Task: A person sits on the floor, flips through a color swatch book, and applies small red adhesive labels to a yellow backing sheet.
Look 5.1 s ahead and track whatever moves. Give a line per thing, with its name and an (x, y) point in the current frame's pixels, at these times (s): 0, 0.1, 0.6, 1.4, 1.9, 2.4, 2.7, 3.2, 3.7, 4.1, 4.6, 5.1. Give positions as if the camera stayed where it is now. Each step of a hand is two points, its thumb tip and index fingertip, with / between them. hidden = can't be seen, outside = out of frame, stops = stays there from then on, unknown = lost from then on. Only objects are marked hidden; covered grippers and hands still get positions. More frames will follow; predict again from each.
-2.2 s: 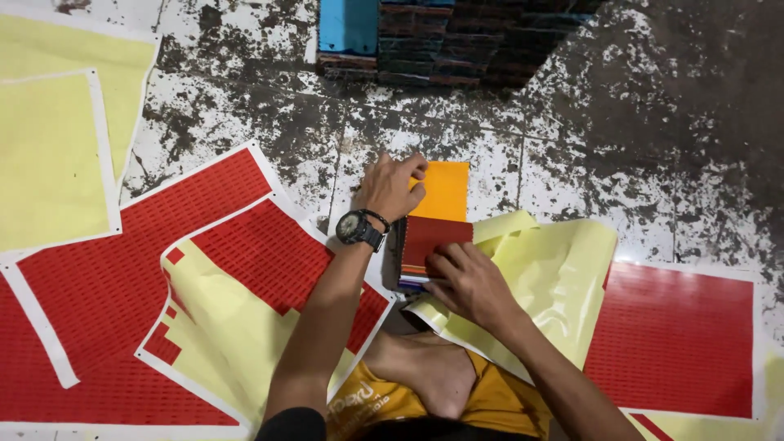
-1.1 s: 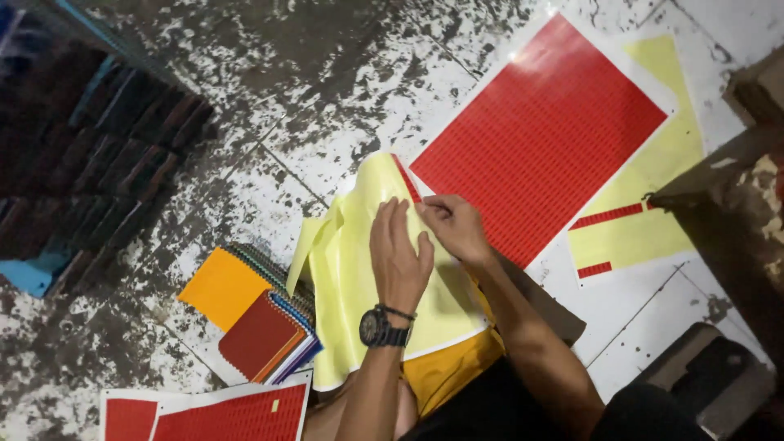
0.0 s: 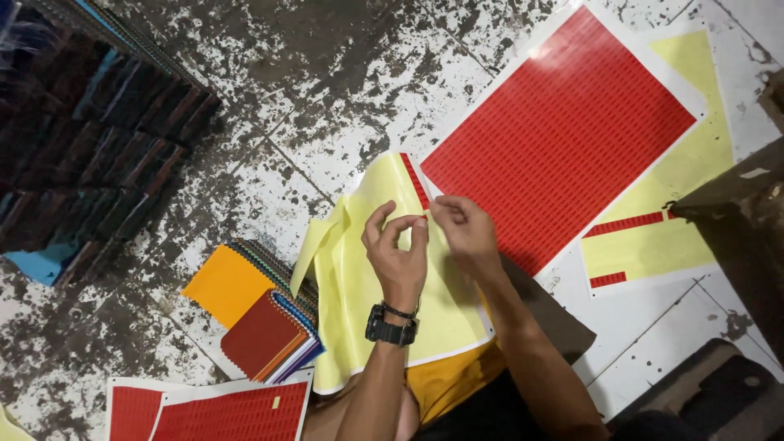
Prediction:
curled yellow backing sheet: (386, 272) (386, 271) (386, 273) (390, 272) (390, 273) (392, 272) (395, 272) (396, 271) (393, 270) (396, 269) (399, 259) (399, 248)
small red label: hidden hidden hidden hidden hidden (400, 187) (393, 198) (400, 206) (392, 207) (390, 210) (380, 208) (342, 204)
small red label: hidden hidden hidden hidden hidden hidden hidden hidden (373, 251) (371, 255) (361, 253) (321, 256)
small red label: hidden hidden hidden hidden hidden (380, 176) (373, 187) (383, 192) (374, 190) (374, 195) (364, 193) (321, 192)
small red label: hidden hidden (395, 196) (389, 198) (381, 186) (373, 173) (365, 182) (359, 185) (348, 187) (350, 190) (341, 191) (293, 199)
left hand: (423, 222)/(422, 221) (424, 224)/(421, 220) (417, 219)/(393, 196) (410, 223)/(386, 199) (416, 212)/(385, 181) (420, 209)/(378, 176) (410, 215)/(373, 186) (385, 203)/(359, 183) (345, 208)/(348, 185) (344, 210)/(349, 189) (338, 210)/(340, 193) (288, 219)/(295, 196)
right hand: (430, 210)/(436, 202) (421, 214)/(430, 206) (434, 214)/(435, 199) (425, 207)/(435, 204) (436, 207)/(438, 191) (432, 215)/(421, 209) (422, 199)/(428, 195) (422, 202)/(427, 191) (413, 196)/(424, 181) (419, 190)/(429, 184) (432, 182)/(437, 176) (377, 218)/(380, 214)

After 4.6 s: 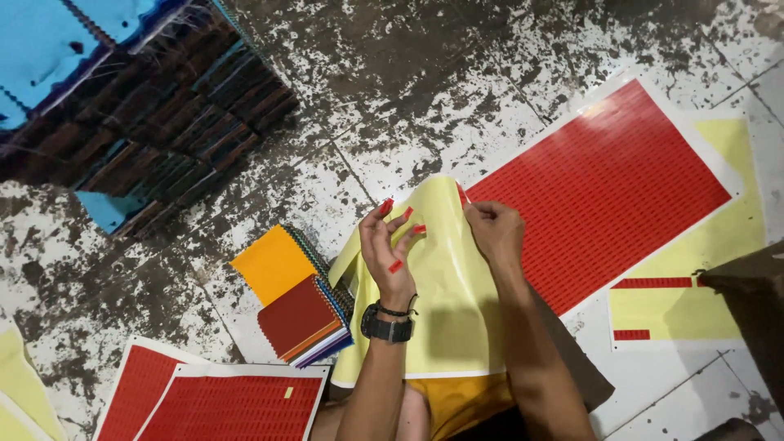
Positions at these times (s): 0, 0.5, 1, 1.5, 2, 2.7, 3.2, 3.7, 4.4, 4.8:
small red label: (420, 228) (388, 217) (264, 269) (222, 273) (242, 272) (254, 253) (260, 246) hidden hidden hidden
small red label: (394, 266) (359, 262) (263, 314) (239, 315) (245, 310) hidden hidden (254, 300) hidden hidden
small red label: (408, 212) (371, 203) (246, 258) hidden hidden hidden hidden hidden (255, 252) hidden
small red label: (387, 206) (346, 205) (234, 265) hidden hidden hidden hidden hidden hidden hidden
left hand: (382, 222)/(385, 208) (338, 222)/(346, 203) (221, 286)/(236, 265) (198, 283)/(226, 266) (209, 278)/(245, 268) (246, 283)/(247, 271) (252, 276)/(258, 259) (230, 282)/(205, 260) (238, 283)/(222, 255) (247, 277)/(258, 257)
right hand: (468, 215)/(473, 210) (417, 236)/(420, 233) (294, 310)/(300, 290) (262, 290)/(267, 272) (258, 267)/(259, 265) (263, 253)/(271, 252) (280, 246)/(280, 239) (276, 253)/(276, 250) (267, 253)/(270, 253) (273, 257)/(278, 255)

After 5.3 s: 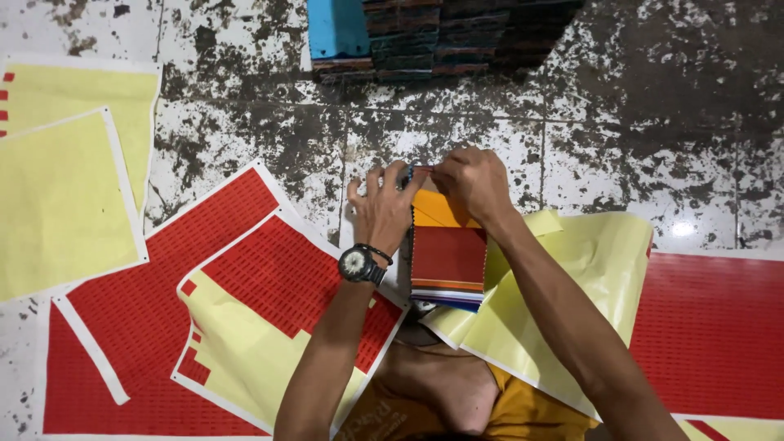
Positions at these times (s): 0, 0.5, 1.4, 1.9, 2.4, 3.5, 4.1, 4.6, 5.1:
small red label: hidden (394, 213) hidden hidden (397, 208) hidden (406, 199) (418, 194) (427, 174)
left hand: (396, 188)/(417, 175) (392, 186)/(400, 153) (396, 188)/(416, 178) (388, 188)/(404, 169) (400, 179)/(402, 151) (404, 184)/(419, 178) (405, 163)/(416, 154) (405, 154)/(414, 152) (392, 169)/(402, 164)
right hand: (436, 175)/(439, 175) (430, 193)/(428, 188) (431, 181)/(429, 183) (438, 171)/(438, 174) (432, 196)/(429, 192) (446, 176)/(442, 159) (430, 205)/(424, 197) (437, 203)/(428, 203) (439, 183)/(435, 181)

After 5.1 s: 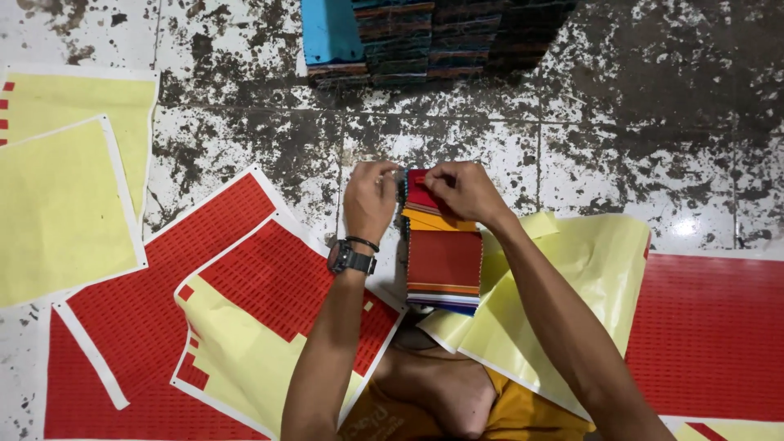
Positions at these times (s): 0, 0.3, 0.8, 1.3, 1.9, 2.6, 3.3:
left hand: (385, 175)/(395, 170) (395, 189)/(408, 181) (399, 187)/(413, 182) (396, 166)/(410, 160) (373, 163)/(377, 152) (399, 185)/(414, 179) (405, 170)/(422, 171)
right hand: (432, 188)/(428, 186) (428, 187)/(424, 184) (438, 180)/(433, 173) (429, 214)/(423, 207) (434, 194)/(430, 193) (438, 178)/(434, 156) (440, 231)/(432, 197)

